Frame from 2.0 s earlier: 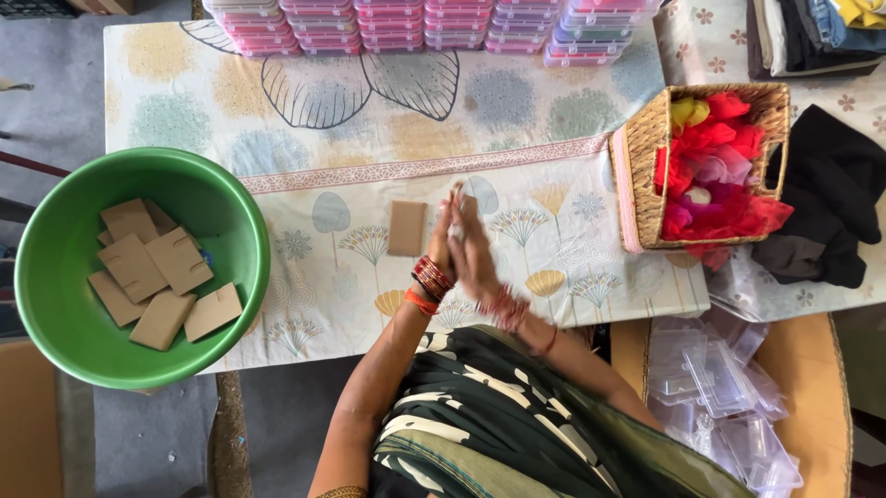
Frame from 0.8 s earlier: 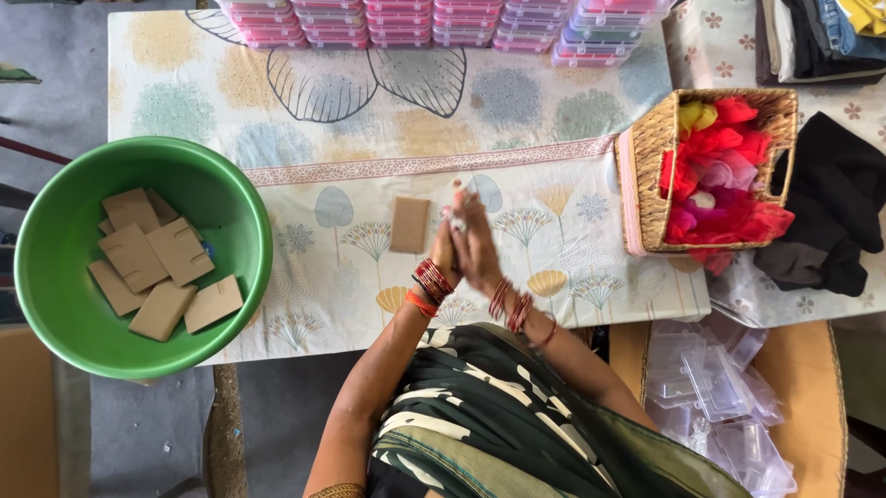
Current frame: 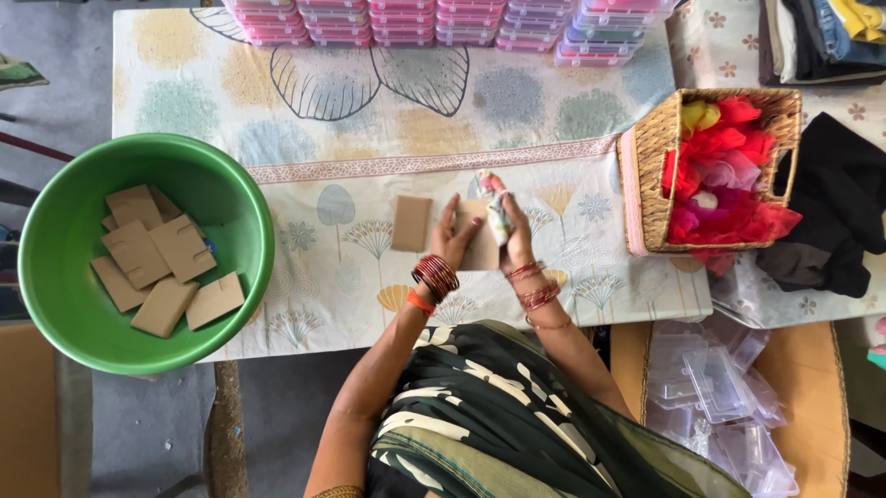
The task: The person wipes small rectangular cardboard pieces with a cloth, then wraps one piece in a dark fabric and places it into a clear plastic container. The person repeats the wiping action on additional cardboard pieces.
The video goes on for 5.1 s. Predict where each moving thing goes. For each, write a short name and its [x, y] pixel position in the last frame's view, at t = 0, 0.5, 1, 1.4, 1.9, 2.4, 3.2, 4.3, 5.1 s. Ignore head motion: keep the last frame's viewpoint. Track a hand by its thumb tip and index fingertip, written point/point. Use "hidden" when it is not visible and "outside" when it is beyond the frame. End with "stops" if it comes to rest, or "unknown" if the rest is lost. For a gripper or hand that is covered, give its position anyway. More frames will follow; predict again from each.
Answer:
tan rectangular cardboard piece: [478, 235] [485, 231] [465, 220] [460, 212] [455, 218] [456, 219] [473, 237] [456, 226] [462, 229]
small white and pink wiping cloth: [494, 208] [495, 211] [473, 231] [456, 234] [455, 243] [455, 242] [486, 206] [464, 216] [470, 212]
left hand: [475, 220]/[452, 195] [478, 217]/[466, 203] [453, 209]/[477, 207] [463, 214]/[474, 210] [441, 202]/[466, 205] [433, 211]/[453, 207] [463, 216]/[479, 205] [440, 198]/[465, 200] [441, 203]/[462, 191]
right hand: [505, 196]/[494, 183] [493, 211]/[486, 203] [474, 205]/[473, 178] [457, 241]/[463, 199] [461, 233]/[455, 214] [453, 235]/[449, 227] [490, 193]/[488, 186] [472, 210]/[467, 198] [470, 202]/[466, 202]

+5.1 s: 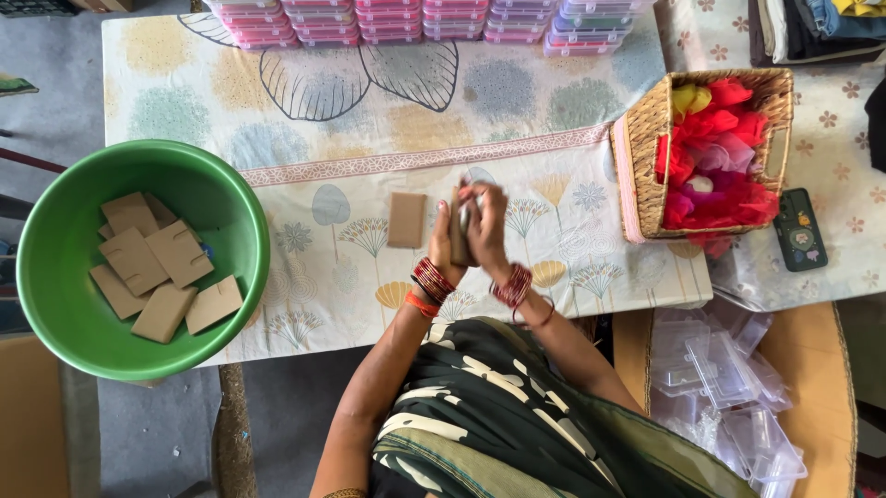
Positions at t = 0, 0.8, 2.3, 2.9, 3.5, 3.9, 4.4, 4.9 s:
tan rectangular cardboard piece: [460, 228] [448, 218] [445, 224] [443, 212] [431, 208] [446, 208] [457, 211] [459, 212]
small white and pink wiping cloth: [467, 210] [451, 230] [457, 226] [472, 225] [463, 232] [484, 202] [499, 195] [499, 185]
left hand: [438, 203]/[459, 191] [425, 204]/[448, 206] [440, 205]/[452, 201] [444, 205]/[446, 201] [426, 199]/[428, 198] [449, 211]/[442, 209] [457, 213]/[453, 213] [462, 212]/[460, 209]
right hand: [466, 201]/[462, 201] [448, 239]/[449, 233] [460, 233]/[459, 217] [474, 231]/[471, 223] [471, 226]/[467, 222] [490, 205]/[486, 201] [500, 202]/[499, 198] [500, 196]/[497, 193]

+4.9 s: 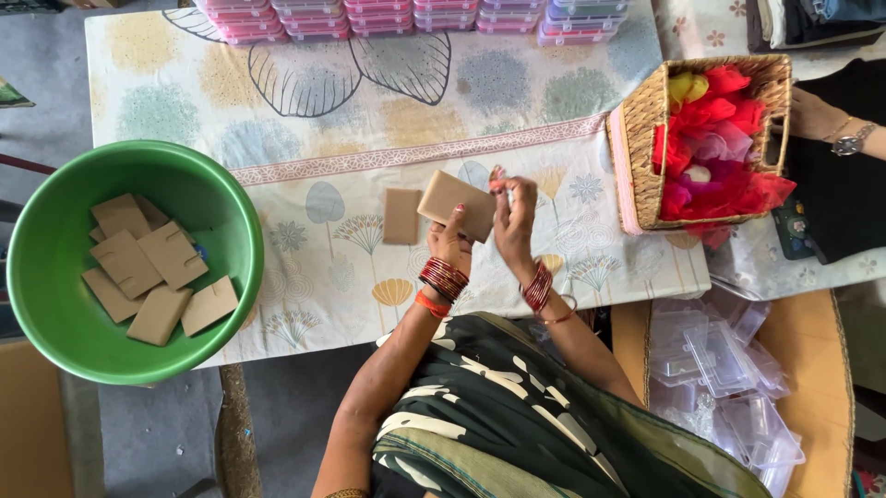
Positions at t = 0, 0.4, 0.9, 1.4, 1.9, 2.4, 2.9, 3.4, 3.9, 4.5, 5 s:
tan rectangular cardboard piece: [457, 206] [468, 223] [448, 217] [450, 210] [458, 215] [457, 214] [452, 213] [455, 216] [459, 216] [468, 222] [462, 224]
small white and pink wiping cloth: [497, 180] [489, 198] [473, 212] [454, 229] [450, 233] [445, 235] [442, 230] [445, 235] [451, 245] [450, 236] [446, 228]
left hand: [459, 206]/[458, 202] [461, 219]/[454, 201] [438, 210]/[434, 194] [439, 217]/[452, 219] [433, 206]/[469, 204] [435, 204]/[469, 199] [430, 207]/[465, 210] [430, 208]/[461, 206] [437, 210]/[465, 212] [441, 223]/[466, 228] [444, 216]/[473, 212]
right hand: [498, 191]/[495, 188] [489, 196]/[486, 193] [473, 217]/[468, 210] [455, 227]/[455, 219] [446, 235]/[449, 229] [441, 239]/[442, 234] [446, 238]/[444, 231] [445, 237]/[444, 233] [441, 215]/[470, 213] [455, 206]/[459, 203] [445, 233]/[447, 228]

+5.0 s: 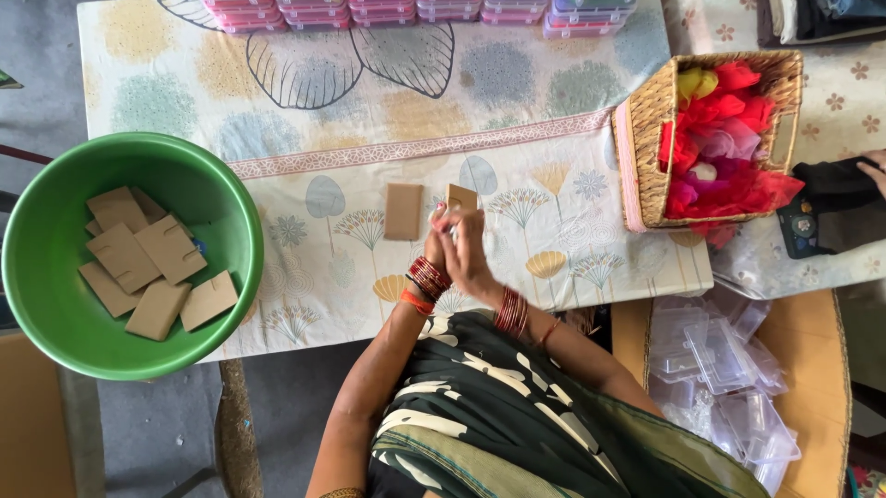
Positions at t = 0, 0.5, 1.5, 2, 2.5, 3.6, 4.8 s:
tan rectangular cardboard piece: [461, 216] [446, 207] [456, 236] [451, 233] [470, 224] [464, 230] [457, 200]
small white and pink wiping cloth: [444, 221] [444, 228] [480, 218] [476, 216] [455, 229] [459, 232] [459, 162]
left hand: [442, 207]/[472, 204] [418, 190]/[452, 198] [435, 209]/[474, 210] [439, 205]/[470, 217] [451, 200]/[475, 210] [453, 203]/[475, 216] [448, 166]/[471, 174]
right hand: [444, 226]/[446, 221] [437, 229]/[433, 219] [494, 216]/[494, 211] [485, 228]/[471, 222] [451, 251]/[438, 251] [455, 256]/[445, 254] [466, 170]/[458, 168]

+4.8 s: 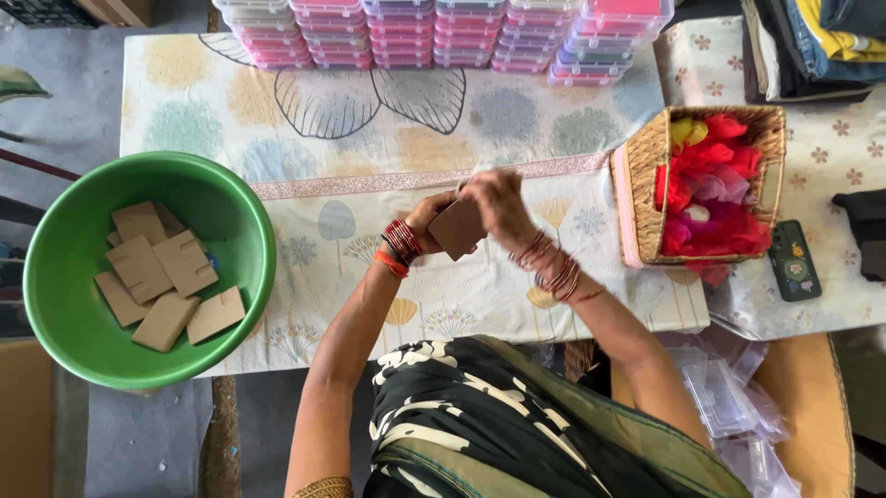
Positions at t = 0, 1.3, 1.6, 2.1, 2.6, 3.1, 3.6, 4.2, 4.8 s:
small white and pink wiping cloth: [467, 190] [487, 175] [454, 227] [463, 225] [477, 204] [479, 201] [490, 189] [491, 213] [499, 206]
left hand: [456, 194]/[476, 203] [455, 207]/[477, 191] [436, 217]/[457, 221] [439, 214]/[457, 200] [450, 215]/[469, 206] [446, 214]/[472, 206] [444, 211]/[475, 211] [456, 211]/[429, 185] [470, 215]/[443, 190]
right hand: [473, 197]/[465, 194] [478, 185]/[481, 177] [443, 233]/[445, 226] [459, 224]/[459, 219] [468, 202]/[470, 194] [478, 202]/[479, 195] [490, 186]/[490, 182] [486, 202]/[482, 198] [499, 186]/[498, 176]

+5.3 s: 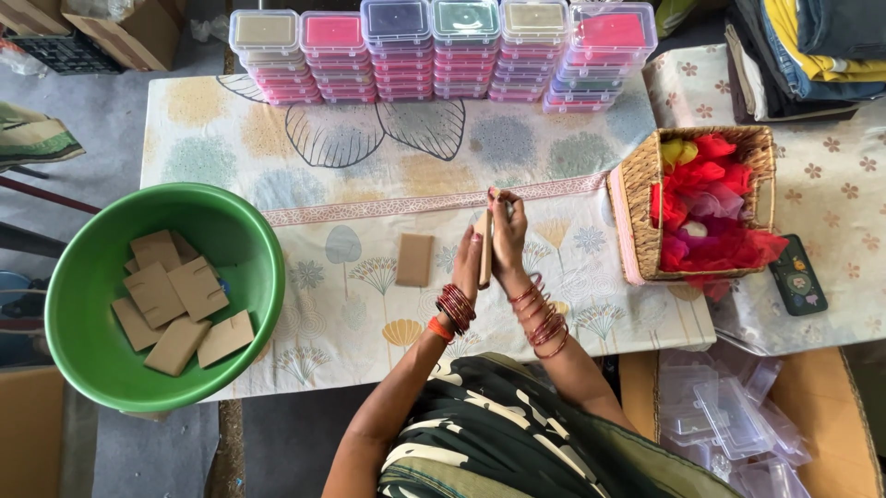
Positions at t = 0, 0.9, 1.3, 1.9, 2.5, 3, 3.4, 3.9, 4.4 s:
tan rectangular cardboard piece: [485, 248] [463, 237] [461, 236] [465, 242] [472, 254] [473, 255] [470, 259] [461, 239] [461, 236]
small white and pink wiping cloth: [501, 209] [460, 252] [454, 258] [459, 252] [485, 221] [492, 218] [484, 227] [450, 247] [454, 236]
left hand: [470, 236]/[464, 221] [446, 229]/[473, 233] [443, 233]/[472, 231] [438, 235]/[462, 235] [453, 239]/[475, 235] [461, 242]/[479, 238] [459, 243]/[477, 233] [424, 230]/[461, 235] [409, 226]/[464, 222]
right hand: [499, 201]/[493, 198] [454, 251]/[454, 244] [443, 268]/[445, 260] [446, 252]/[448, 243] [482, 216]/[484, 211] [491, 213]/[486, 210] [479, 217]/[477, 213] [443, 255]/[442, 252] [450, 257]/[447, 249]

